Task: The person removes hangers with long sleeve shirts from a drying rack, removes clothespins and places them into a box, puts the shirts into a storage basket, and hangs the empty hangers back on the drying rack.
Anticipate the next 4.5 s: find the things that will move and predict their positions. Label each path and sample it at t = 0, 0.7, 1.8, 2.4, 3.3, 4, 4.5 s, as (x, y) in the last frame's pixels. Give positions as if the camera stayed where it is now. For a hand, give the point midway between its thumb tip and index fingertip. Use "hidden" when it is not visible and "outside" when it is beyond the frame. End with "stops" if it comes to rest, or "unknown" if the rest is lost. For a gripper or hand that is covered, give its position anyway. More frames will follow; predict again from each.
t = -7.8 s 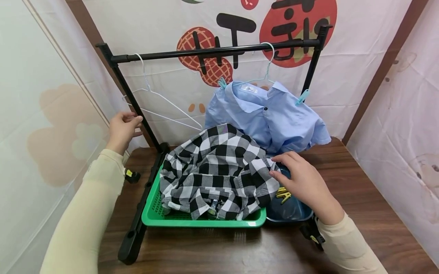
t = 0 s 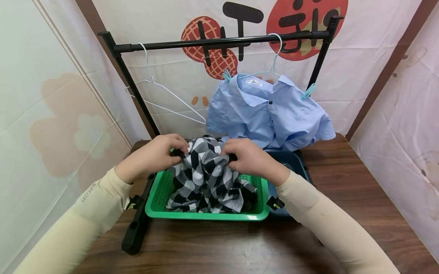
black and white checkered shirt: (208, 177) (212, 189) (207, 193) (207, 193) (209, 191) (213, 188) (213, 187)
left hand: (177, 156) (199, 178) (196, 178) (199, 178) (192, 186) (190, 177) (189, 167)
right hand: (217, 161) (213, 178) (208, 182) (211, 185) (208, 184) (211, 170) (224, 165)

